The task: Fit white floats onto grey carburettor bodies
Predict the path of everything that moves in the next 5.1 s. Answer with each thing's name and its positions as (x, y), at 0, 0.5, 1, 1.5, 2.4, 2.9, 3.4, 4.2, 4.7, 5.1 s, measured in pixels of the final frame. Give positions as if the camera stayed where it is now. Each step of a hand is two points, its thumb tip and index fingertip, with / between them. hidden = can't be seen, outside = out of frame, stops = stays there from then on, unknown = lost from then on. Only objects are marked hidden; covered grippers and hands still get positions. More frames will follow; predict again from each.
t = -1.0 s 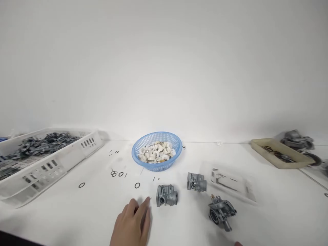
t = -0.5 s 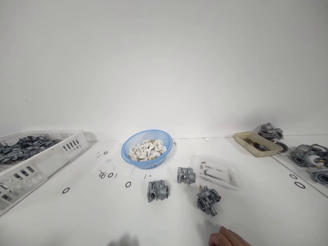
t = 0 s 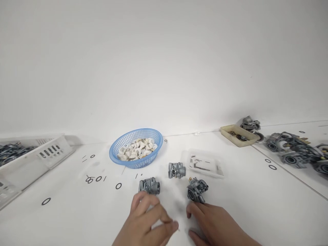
grey carburettor body: (149, 186) (149, 186) (149, 186) (150, 180) (174, 177) (175, 184) (172, 185) (174, 186) (171, 187) (171, 188)
grey carburettor body: (197, 190) (181, 151) stops
thin metal hinge pin: hidden (165, 166) (171, 172) (172, 183) (177, 173) (176, 180) (176, 178) (176, 184) (175, 177) (176, 179)
right hand: (196, 236)/(189, 221) (176, 172)/(176, 170) (171, 173)/(175, 178) (175, 185)/(175, 185) (177, 172)/(181, 176) (178, 182)/(179, 184) (176, 178)/(179, 179) (178, 184)/(180, 186) (175, 174)/(179, 181) (176, 177)/(179, 182)

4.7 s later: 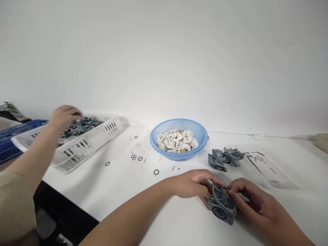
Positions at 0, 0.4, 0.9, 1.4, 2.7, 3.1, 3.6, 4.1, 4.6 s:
thin metal hinge pin: (227, 191) (229, 194) (231, 194) (232, 193) (229, 199) stops
left hand: (217, 203)/(227, 193) (225, 241)/(226, 199) (227, 232)/(227, 192) (229, 225)/(229, 195) (177, 145)/(176, 141) (176, 144)/(175, 141) (178, 143)/(175, 139) (176, 134)/(172, 130) (180, 128)/(176, 128)
right hand: (231, 189)/(232, 197) (232, 193)/(231, 198) (236, 199)/(238, 202) (236, 197)/(237, 198) (234, 204)/(233, 202) (235, 206)/(234, 204) (230, 208)/(228, 204) (232, 204)/(230, 206) (232, 200)/(232, 206)

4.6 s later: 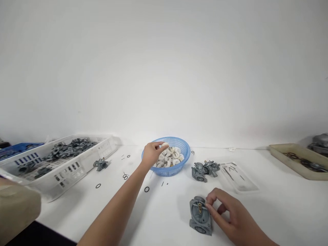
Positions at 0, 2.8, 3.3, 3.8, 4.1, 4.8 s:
white horseshoe float: (163, 146) hidden hidden (208, 225) (204, 214) (202, 209)

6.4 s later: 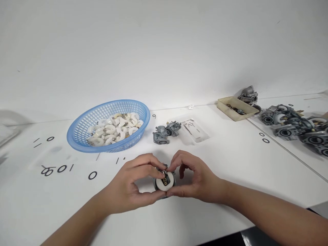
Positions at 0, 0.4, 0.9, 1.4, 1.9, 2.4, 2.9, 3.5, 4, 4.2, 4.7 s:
grey carburettor body: (165, 182) (166, 183) (167, 184) (168, 184) (168, 183) (168, 185) (166, 185) (167, 186) (167, 188) stops
white horseshoe float: (165, 181) (164, 183) (164, 185) (166, 185) (166, 184) (166, 186) (166, 186) (167, 188) (167, 190) stops
left hand: (164, 190)/(166, 181) (161, 189)/(168, 179) (158, 192)/(166, 182) (160, 191)/(170, 181) (163, 193)/(172, 181) (162, 195)/(167, 180) (163, 197)/(168, 174) (164, 201)/(169, 176) (161, 203)/(166, 178) (163, 201)/(167, 179) (160, 202)/(166, 180)
right hand: (167, 200)/(171, 174) (172, 179)/(172, 173) (172, 177)/(176, 176) (173, 177)/(177, 177) (172, 176)/(177, 176) (172, 175)/(176, 177) (172, 174)/(178, 177) (171, 178)/(179, 178) (169, 182)/(178, 178) (169, 182)/(178, 178) (170, 186)/(178, 181)

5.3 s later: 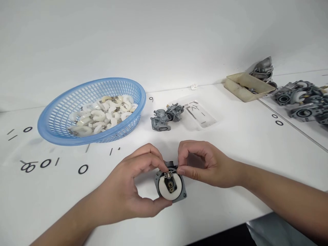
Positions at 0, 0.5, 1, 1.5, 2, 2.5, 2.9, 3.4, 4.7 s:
grey carburettor body: (171, 185) (171, 186) (171, 185) (170, 185) (173, 186) (174, 183) (172, 185) (175, 191) (170, 191)
white horseshoe float: (170, 186) (171, 188) (171, 187) (170, 186) (174, 187) (176, 186) (172, 187) (175, 193) (169, 192)
left hand: (165, 200)/(169, 176) (167, 204)/(170, 178) (167, 201)/(170, 175) (167, 201)/(170, 181) (168, 200)/(171, 182) (169, 194)/(171, 177) (160, 192)/(169, 173) (156, 187)/(174, 179) (156, 176)/(170, 177)
right hand: (178, 178)/(183, 172) (176, 178)/(183, 175) (181, 179)/(181, 175) (178, 178)/(180, 171) (177, 177)/(180, 173) (178, 175)/(179, 171) (176, 173)/(178, 174) (177, 181)/(176, 177) (175, 180)/(177, 173)

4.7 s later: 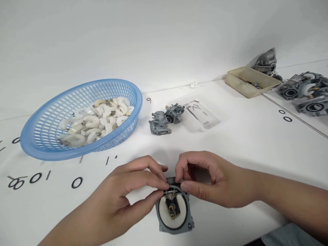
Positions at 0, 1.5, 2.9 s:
grey carburettor body: (174, 208) (178, 214) (178, 214)
white horseshoe float: (173, 210) (178, 215) (178, 215)
left hand: (157, 189)/(173, 192) (163, 198)/(172, 201) (162, 197)/(171, 203)
right hand: (180, 196)/(181, 185) (184, 208)/(182, 189) (180, 207)/(181, 186)

